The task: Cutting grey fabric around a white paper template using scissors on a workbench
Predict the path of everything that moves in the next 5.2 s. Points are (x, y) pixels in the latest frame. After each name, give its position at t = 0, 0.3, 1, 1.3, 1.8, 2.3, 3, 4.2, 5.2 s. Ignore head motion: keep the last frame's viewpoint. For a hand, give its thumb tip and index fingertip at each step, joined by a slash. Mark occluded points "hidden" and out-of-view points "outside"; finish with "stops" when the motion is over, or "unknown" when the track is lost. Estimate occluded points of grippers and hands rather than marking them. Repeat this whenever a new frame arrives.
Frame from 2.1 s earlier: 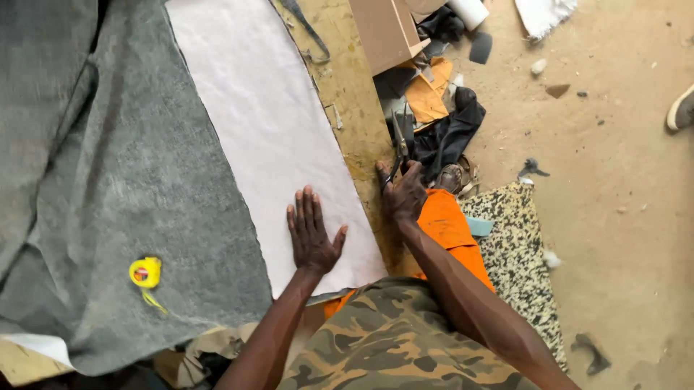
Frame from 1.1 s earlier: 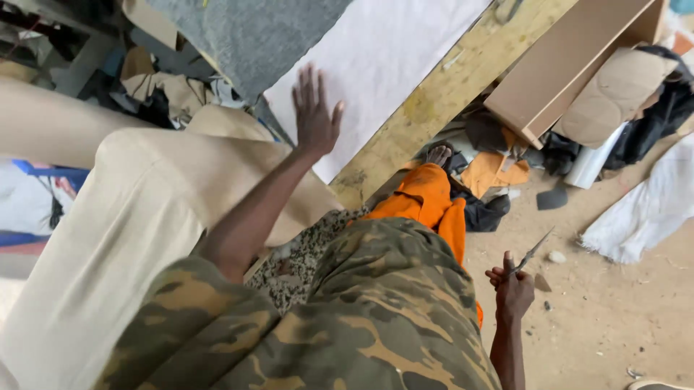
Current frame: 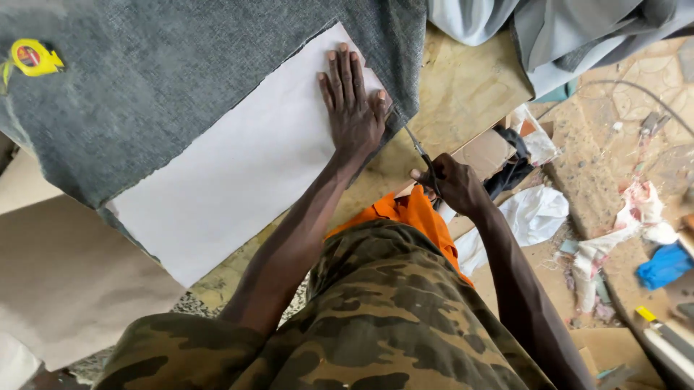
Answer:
black-handled metal scissors: (421, 152) (425, 147) (419, 137) (415, 136) (414, 133) (407, 121) (395, 98) (378, 71) (366, 51)
left hand: (381, 93)/(354, 54) (386, 98)/(358, 61) (386, 97)/(363, 68) (384, 98)/(362, 70) (385, 95)/(360, 63) (382, 93)/(358, 60) (380, 92)/(355, 57) (377, 90)/(355, 56) (385, 95)/(356, 51)
right hand: (414, 173)/(436, 180) (417, 169)/(441, 180) (411, 159)/(434, 165) (408, 158)/(428, 162) (404, 154)/(431, 164) (396, 143)/(419, 149) (382, 124)/(405, 124) (366, 93)/(391, 105) (353, 77)/(383, 87)

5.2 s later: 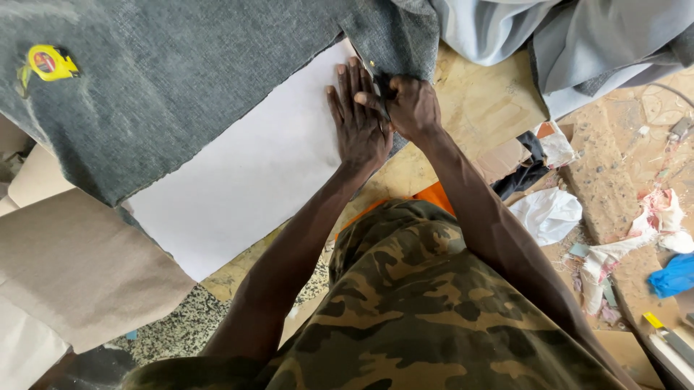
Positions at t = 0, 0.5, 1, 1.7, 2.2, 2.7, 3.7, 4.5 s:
black-handled metal scissors: (374, 68) (372, 74) (432, 142) (462, 209) (422, 186) (449, 86) (432, 105) (410, 29)
large grey fabric: (179, 76) (179, 76) (179, 76) (128, 59) (106, 41) (121, 19) stops
left hand: (392, 114)/(363, 71) (385, 117)/(360, 72) (387, 127)/(361, 90) (311, 40)/(309, 23) (312, 24)/(305, 5) (342, 51)/(334, 36) (377, 86)/(343, 48) (369, 84)/(342, 56)
right hand: (360, 96)/(390, 104) (387, 107)/(384, 93) (428, 165)/(436, 174) (444, 230)/(459, 243) (412, 212)/(436, 217) (444, 117)/(465, 112) (418, 139)/(444, 134) (420, 62)/(452, 40)

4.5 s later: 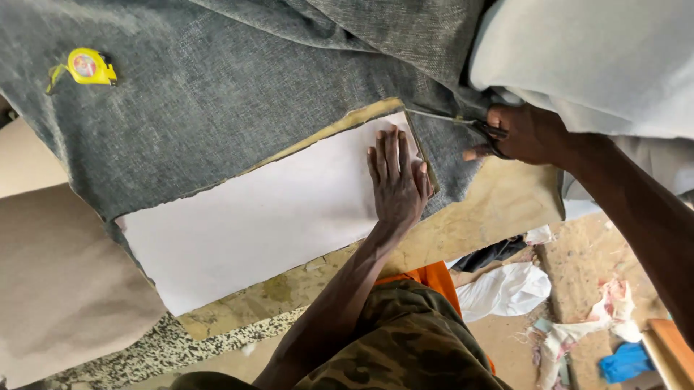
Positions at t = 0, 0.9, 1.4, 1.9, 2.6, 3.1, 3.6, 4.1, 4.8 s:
black-handled metal scissors: (466, 121) (451, 118) (441, 113) (444, 115) (445, 113) (436, 110) (439, 107) (442, 111) (444, 109)
right hand: (471, 152)/(502, 140) (465, 152)/(495, 121) (455, 151)/(482, 123) (471, 139)/(478, 118) (464, 144)/(488, 118) (447, 142)/(477, 108) (463, 135)/(490, 111) (470, 133)/(475, 122) (467, 132)/(462, 126)

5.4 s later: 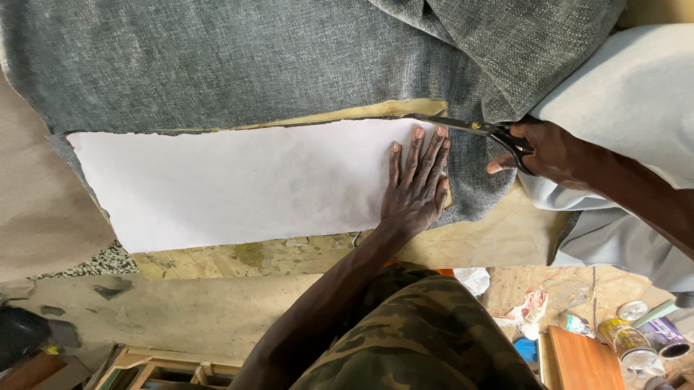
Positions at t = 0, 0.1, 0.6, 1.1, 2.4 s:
black-handled metal scissors: (480, 128) (479, 129) (474, 127) (471, 127) (461, 126)
right hand: (516, 161)/(498, 155) (492, 169)/(499, 156) (485, 172)/(500, 154) (501, 161)/(508, 149) (476, 167)/(485, 136)

